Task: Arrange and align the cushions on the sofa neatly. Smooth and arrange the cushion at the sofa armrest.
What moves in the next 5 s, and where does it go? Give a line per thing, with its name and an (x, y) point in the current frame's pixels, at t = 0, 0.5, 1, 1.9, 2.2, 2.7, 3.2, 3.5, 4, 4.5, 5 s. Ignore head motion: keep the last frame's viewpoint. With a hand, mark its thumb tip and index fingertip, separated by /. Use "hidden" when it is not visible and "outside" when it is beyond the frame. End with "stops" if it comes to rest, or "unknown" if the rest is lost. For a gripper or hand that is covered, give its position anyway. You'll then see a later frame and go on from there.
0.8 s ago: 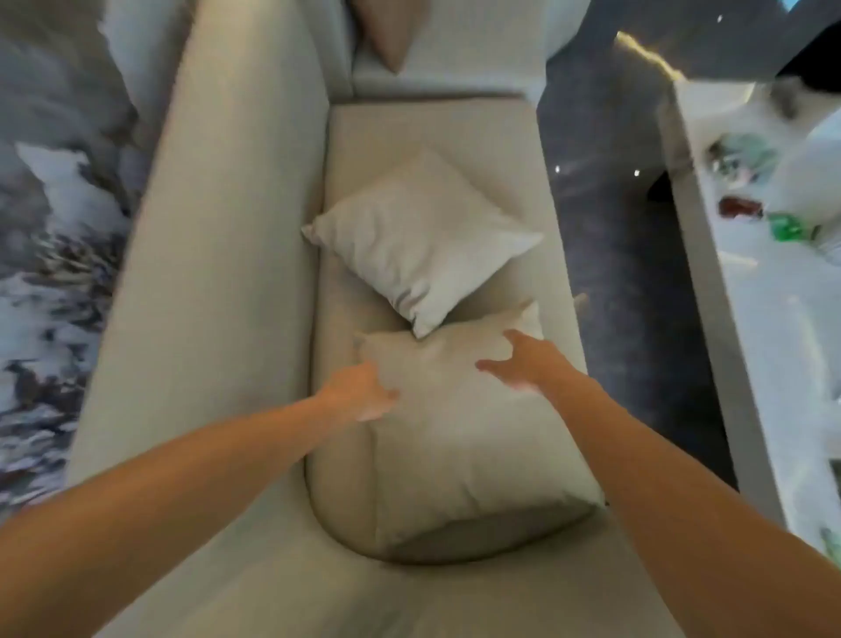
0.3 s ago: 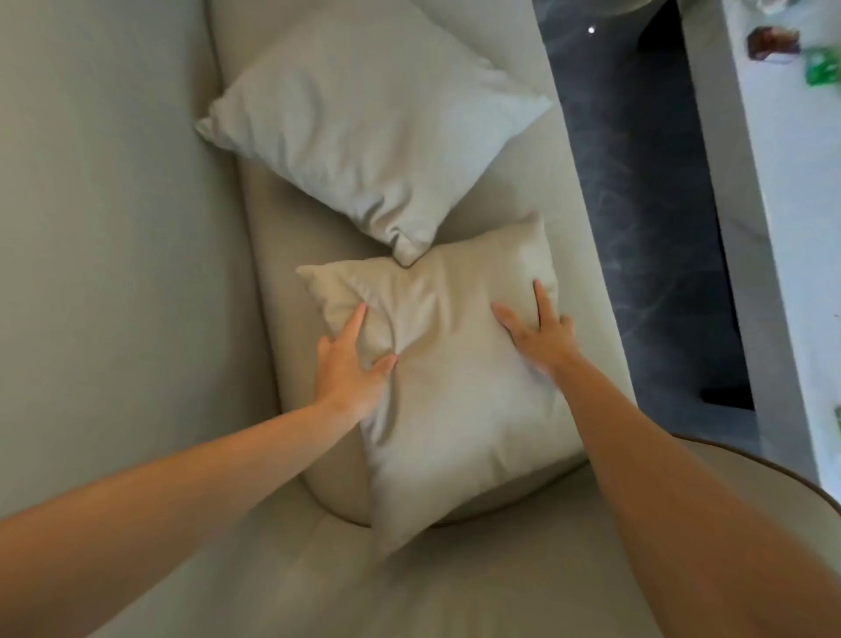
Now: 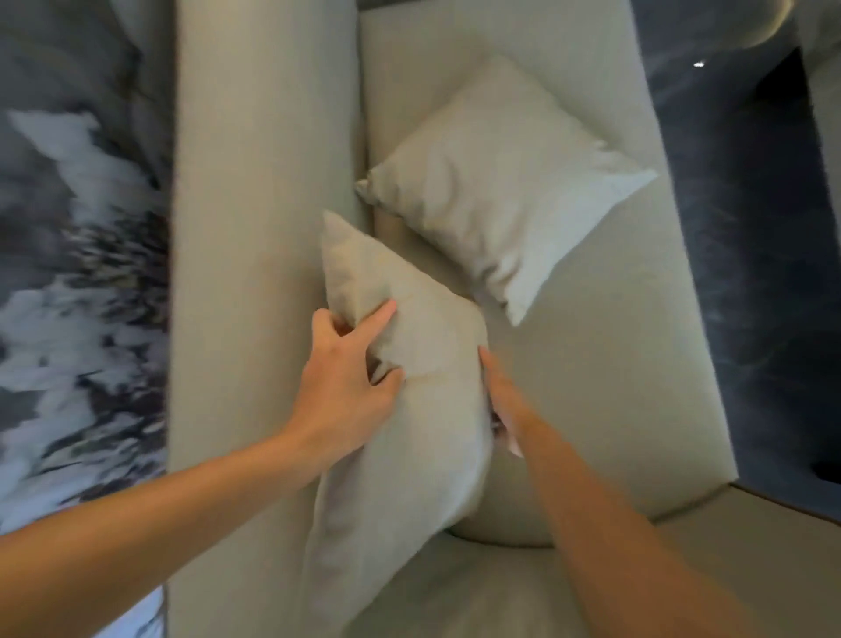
light beige square cushion: (401, 421) (373, 333) stops
light beige square cushion: (502, 187) (502, 187) (502, 187) (349, 62) (364, 55) stops
curved cream sofa section: (552, 362) (552, 362) (552, 362) (552, 362) (552, 362) (552, 362) (501, 520) (495, 500) (442, 425) (429, 410) (448, 402)
left hand: (399, 366)/(385, 297) (438, 210)/(428, 194) (453, 143)/(420, 155) (323, 118)/(307, 84) (266, 251)/(277, 256) outside/(252, 627) outside outside outside/(196, 563) (238, 627)/(194, 542) (242, 606)/(229, 537)
right hand: (475, 348)/(464, 363) (520, 247)/(540, 243) (520, 205)/(558, 201) (338, 94)/(375, 91) (342, 231)/(340, 211) outside outside outside outside outside/(364, 636) outside/(369, 621)

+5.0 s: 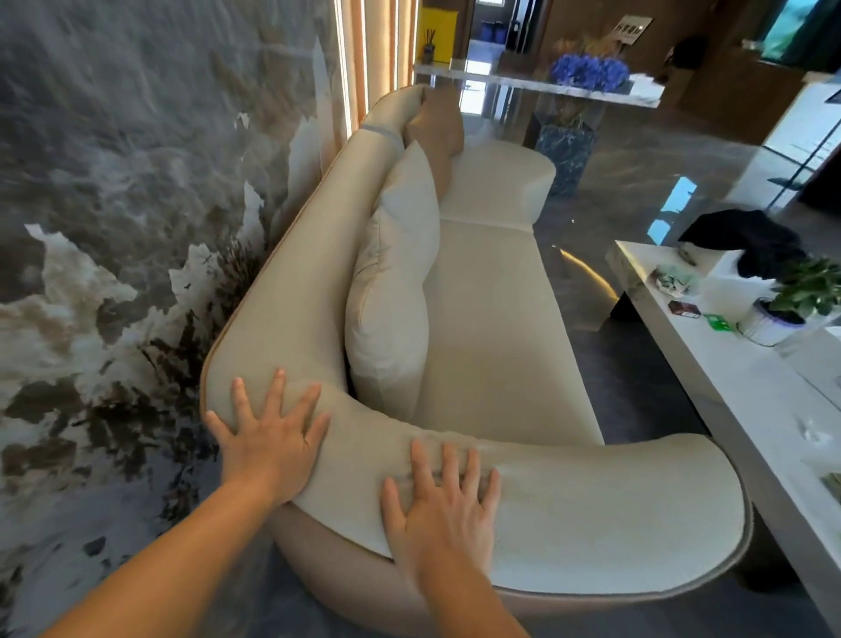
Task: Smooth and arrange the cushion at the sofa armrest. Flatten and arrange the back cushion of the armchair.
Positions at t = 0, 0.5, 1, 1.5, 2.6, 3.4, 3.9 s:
left hand: (325, 411)/(314, 381) outside unknown
right hand: (388, 483)/(415, 443) outside unknown

